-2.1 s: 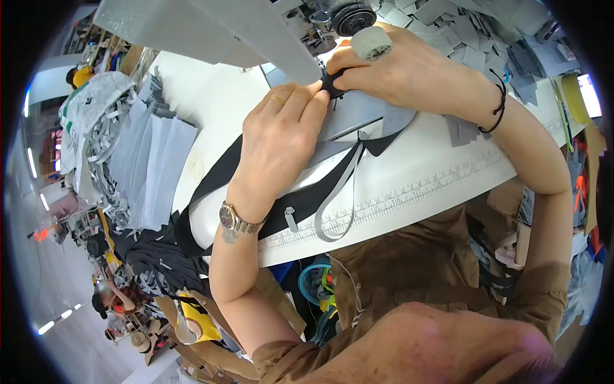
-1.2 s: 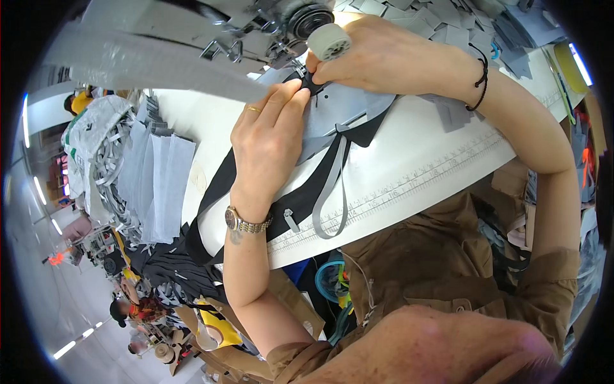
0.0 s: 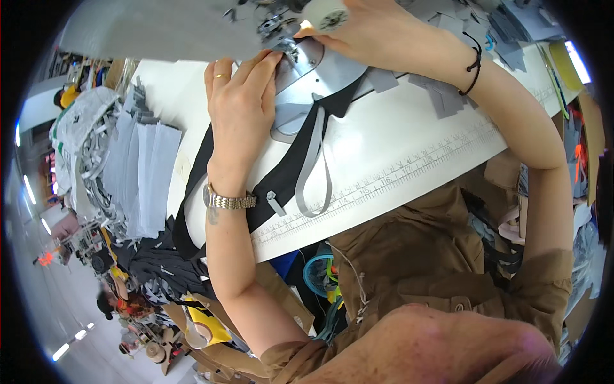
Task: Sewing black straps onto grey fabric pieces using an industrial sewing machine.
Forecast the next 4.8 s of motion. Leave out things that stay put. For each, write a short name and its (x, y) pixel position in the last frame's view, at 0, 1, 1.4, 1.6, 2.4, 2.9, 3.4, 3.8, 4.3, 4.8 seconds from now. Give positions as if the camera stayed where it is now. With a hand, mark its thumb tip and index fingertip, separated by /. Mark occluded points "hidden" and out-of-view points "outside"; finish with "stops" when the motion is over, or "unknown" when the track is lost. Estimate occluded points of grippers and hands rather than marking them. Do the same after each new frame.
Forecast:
black zipper strap loop with grey panel: (283, 173) (272, 113) (211, 169) (203, 163) (198, 151) (204, 184) (245, 201) (281, 203) (316, 178) (328, 212)
left hand: (269, 74)/(275, 61) (295, 115)/(287, 105) (300, 112)/(303, 100) (283, 102)/(300, 82) (265, 83)/(283, 60) (260, 89)/(258, 70) (204, 115)/(199, 108) (163, 141)/(161, 131) (265, 93)/(271, 83) (301, 152)/(303, 132)
right hand: (325, 38)/(329, 33) (320, 88)/(302, 71) (337, 91)/(323, 83) (338, 70)/(326, 66) (342, 64)/(344, 53) (337, 45)/(332, 38) (281, 163)/(259, 160) (426, 258)/(417, 253) (349, 179)/(333, 172) (352, 214)/(347, 203)

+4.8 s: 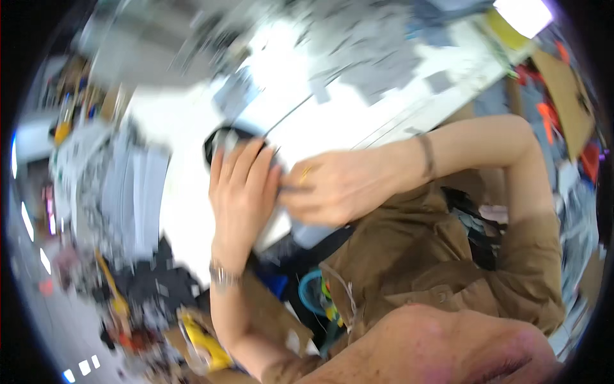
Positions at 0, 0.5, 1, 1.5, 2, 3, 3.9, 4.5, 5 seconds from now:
black zipper strap loop with grey panel: (293, 211) (290, 179) (296, 171) (293, 175) (295, 174) (291, 165) (296, 175) (292, 162) (284, 158)
small grey square patch: hidden hidden hidden hidden hidden (280, 101) (262, 108) (254, 95) hidden
left hand: (265, 163)/(263, 145) (245, 109)/(238, 89) (252, 102)/(241, 85) (249, 98)/(233, 83) (256, 113)/(247, 98) (261, 122)/(260, 108) (266, 130)/(262, 113) (247, 108)/(242, 91) (237, 104)/(239, 88)
right hand: (315, 211)/(308, 201) (296, 139)/(289, 131) (296, 131)/(272, 128) (297, 132)/(269, 122) (309, 147)/(283, 139) (295, 108)/(268, 84) (310, 141)/(290, 137) (294, 124)/(282, 118) (288, 123)/(272, 114)

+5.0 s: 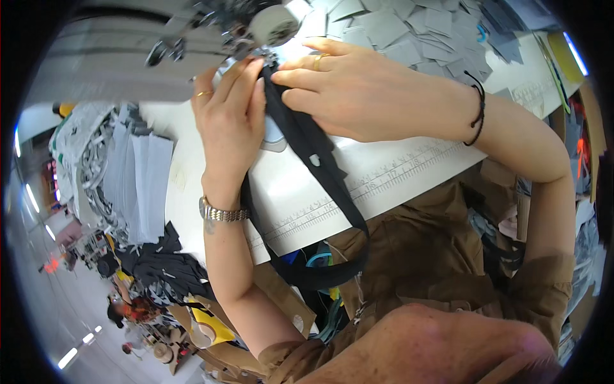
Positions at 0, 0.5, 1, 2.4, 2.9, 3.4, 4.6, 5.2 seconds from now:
black zipper strap loop with grey panel: (312, 154) (298, 168) (246, 182) (352, 183) (333, 173) (326, 158) (315, 157) (313, 160)
left hand: (257, 83)/(261, 64) (265, 117)/(248, 102) (297, 212)/(306, 196) (293, 120)/(270, 81) (294, 123)/(268, 76) (294, 107)/(261, 64) (264, 87)/(251, 68) (283, 116)/(279, 90)
right hand: (319, 112)/(301, 101) (311, 110)/(306, 98) (272, 186)/(219, 151) (432, 265)/(449, 257) (397, 227)/(394, 219) (325, 102)/(309, 94) (344, 122)/(333, 119) (335, 108)/(318, 103)

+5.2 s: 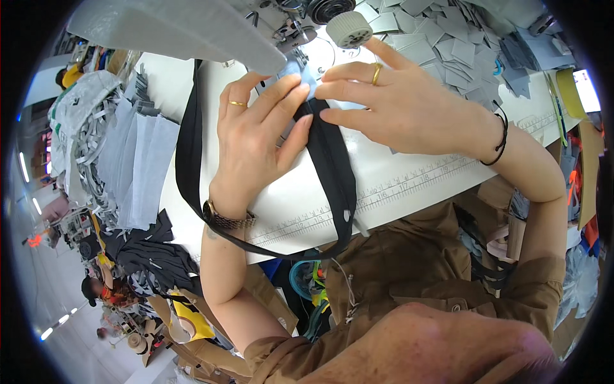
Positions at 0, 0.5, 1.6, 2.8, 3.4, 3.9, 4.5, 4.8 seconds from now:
black zipper strap loop with grey panel: (331, 163) (323, 138) (151, 89) hidden hidden (171, 97) stops
long grey fabric strip: hidden hidden hidden hidden (568, 127) (526, 163) (307, 158) (271, 155)
small grey fabric patch: hidden hidden hidden hidden hidden (378, 93) (191, 178) (237, 131)
left hand: (302, 116)/(303, 90) (281, 93)/(281, 65) (231, 64)/(221, 63) (275, 90)/(282, 72) (499, 86)/(499, 85) (346, 94)/(354, 82) (183, 192)/(176, 186) (222, 151)/(218, 149)
right hand: (355, 117)/(339, 109) (345, 112)/(320, 104) (345, 105)/(320, 94) (537, 59)/(536, 49) (547, 129)/(552, 120) (458, 177)/(468, 174) (289, 208)/(279, 196) (349, 165)/(324, 130)

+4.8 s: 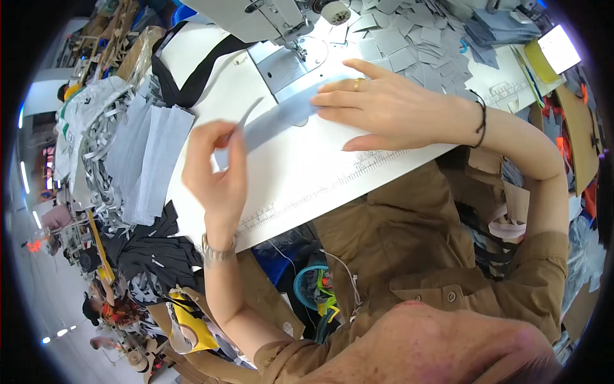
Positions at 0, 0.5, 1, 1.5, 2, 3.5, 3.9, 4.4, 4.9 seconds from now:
long grey fabric strip: (280, 119) (264, 93) (229, 114) (228, 117) (225, 120) (224, 115) stops
black zipper strap: hidden hidden hidden hidden hidden (221, 185) (205, 165) (210, 157) (211, 156)
small grey fabric patch: (248, 113) (301, 78) (307, 75) (310, 75) (309, 73) hidden hidden hidden hidden
left hand: (234, 131)/(231, 127) (284, 93)/(290, 85) (287, 102)/(303, 83) (289, 100)/(301, 81) (292, 95)/(303, 76) (324, 163)/(322, 149) (289, 90)/(297, 69) (290, 91)/(304, 70) (296, 97)/(303, 72)
right hand: (346, 143)/(323, 113) (345, 106)/(323, 85) (346, 98)/(322, 82) (351, 88)/(337, 78) (355, 88)/(327, 68) (354, 71)/(326, 58) (349, 93)/(326, 74) (348, 95)/(330, 74) (346, 85)/(327, 72)

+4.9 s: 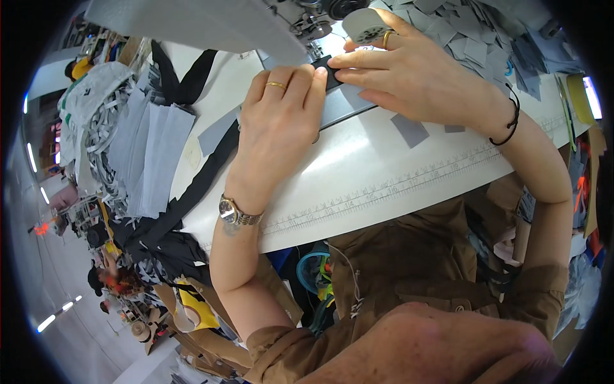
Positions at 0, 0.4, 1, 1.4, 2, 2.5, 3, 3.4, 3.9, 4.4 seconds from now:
black zipper strap: (211, 168) (255, 103) (231, 126) (232, 125) (234, 125) (235, 129) hidden hidden hidden hidden
light grey fabric panel: (166, 158) (166, 158) (166, 158) (166, 158) (166, 158) (168, 136) hidden hidden hidden hidden
left hand: (309, 100)/(318, 73) (237, 115)/(232, 104) (179, 180)/(174, 162) (175, 166)/(168, 155) (186, 143)/(156, 127) (179, 157)/(155, 143) (365, 89)/(363, 67) (412, 84)/(412, 69) (386, 55)/(382, 46) (204, 74)/(202, 76)
right hand: (368, 92)/(346, 75) (377, 85)/(353, 69) (380, 85)/(355, 70) (380, 79)/(354, 65) (382, 86)/(357, 72) (372, 96)/(346, 82) (304, 96)/(298, 85) (331, 74)/(327, 63) (336, 60)/(335, 52) (315, 92)/(318, 80)

